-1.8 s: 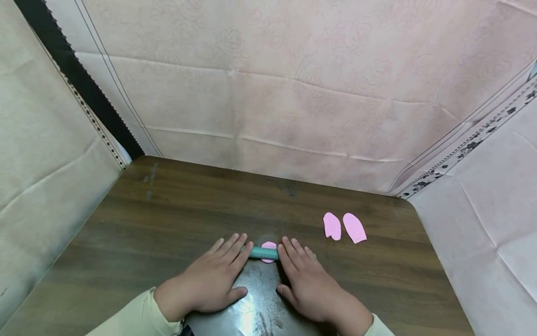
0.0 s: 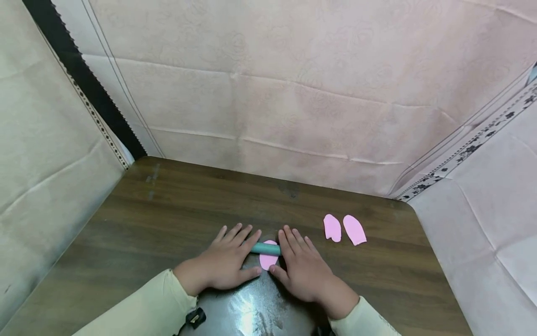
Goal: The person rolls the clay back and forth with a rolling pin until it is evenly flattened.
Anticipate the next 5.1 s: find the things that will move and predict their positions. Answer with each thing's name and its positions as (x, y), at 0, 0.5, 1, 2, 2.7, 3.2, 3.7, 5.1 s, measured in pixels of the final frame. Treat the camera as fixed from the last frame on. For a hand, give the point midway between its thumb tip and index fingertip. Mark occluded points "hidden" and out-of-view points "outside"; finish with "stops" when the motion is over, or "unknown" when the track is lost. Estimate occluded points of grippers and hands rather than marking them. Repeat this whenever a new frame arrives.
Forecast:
teal rolling pin: (265, 248) (266, 238) (267, 232) (267, 240) (266, 262) (266, 261) (266, 246) (266, 240)
left hand: (260, 249) (262, 227) unknown
right hand: (273, 248) (274, 227) (275, 214) (271, 233) (270, 277) (269, 275) (270, 239) (270, 226)

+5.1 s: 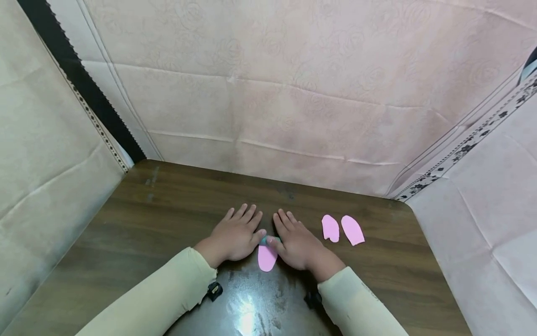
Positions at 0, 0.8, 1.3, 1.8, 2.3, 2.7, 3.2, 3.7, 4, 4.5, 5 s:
teal rolling pin: (264, 241) (265, 257) (265, 266) (265, 271) (266, 262) (266, 252) (266, 242) (267, 235) (266, 240) (266, 248) (265, 261)
left hand: (262, 223) (259, 261) (258, 284) (256, 294) (261, 270) (263, 244) (263, 220) (263, 208) unknown
right hand: (268, 227) (265, 271) (264, 290) (264, 297) (264, 275) (266, 249) (269, 222) (272, 211) unknown

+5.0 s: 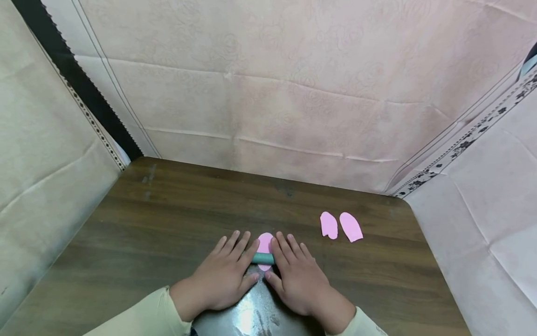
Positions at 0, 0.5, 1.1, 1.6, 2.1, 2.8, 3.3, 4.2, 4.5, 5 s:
teal rolling pin: (263, 259) (264, 268) (264, 258) (264, 247) (265, 238) (264, 239) (264, 239) (262, 259) (263, 267) (263, 270)
left hand: (258, 257) (257, 280) (261, 254) (262, 231) (263, 215) unknown
right hand: (267, 256) (266, 276) (266, 255) (267, 232) (268, 216) unknown

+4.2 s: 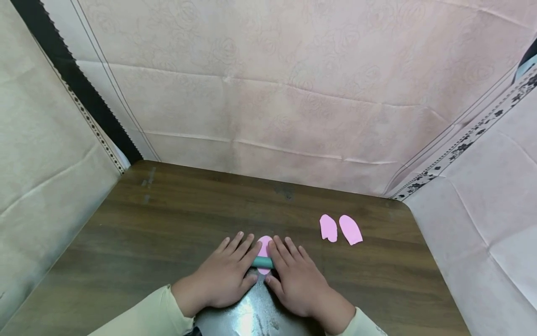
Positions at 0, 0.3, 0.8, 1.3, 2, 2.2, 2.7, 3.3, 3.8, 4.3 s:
teal rolling pin: (262, 262) (263, 269) (262, 273) (263, 260) (262, 243) (261, 240) (261, 245) (261, 251) (261, 268) (261, 271)
left hand: (258, 259) (258, 277) (259, 285) (260, 254) (259, 221) (258, 214) unknown
right hand: (265, 260) (264, 274) (264, 279) (264, 251) (266, 220) (267, 214) unknown

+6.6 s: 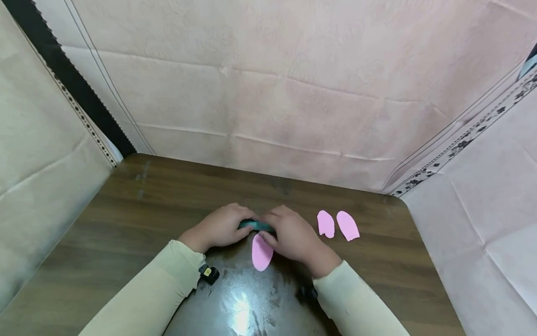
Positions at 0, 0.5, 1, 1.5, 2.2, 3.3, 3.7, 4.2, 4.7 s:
right hand: (257, 230) (258, 263) (257, 262) (256, 265) (250, 267) (251, 258) (259, 265) (258, 259) (257, 259)

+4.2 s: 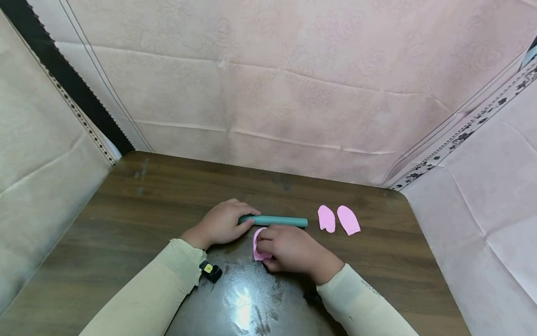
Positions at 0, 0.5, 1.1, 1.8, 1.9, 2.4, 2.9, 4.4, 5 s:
flat pink clay piece: (262, 245) (262, 245) (262, 239) (261, 238) (261, 238) (261, 237) (260, 243) (259, 238) (300, 198)
right hand: (259, 255) (258, 256) (258, 252) (257, 253) (256, 254) (256, 259) (256, 258) (257, 242) (292, 201)

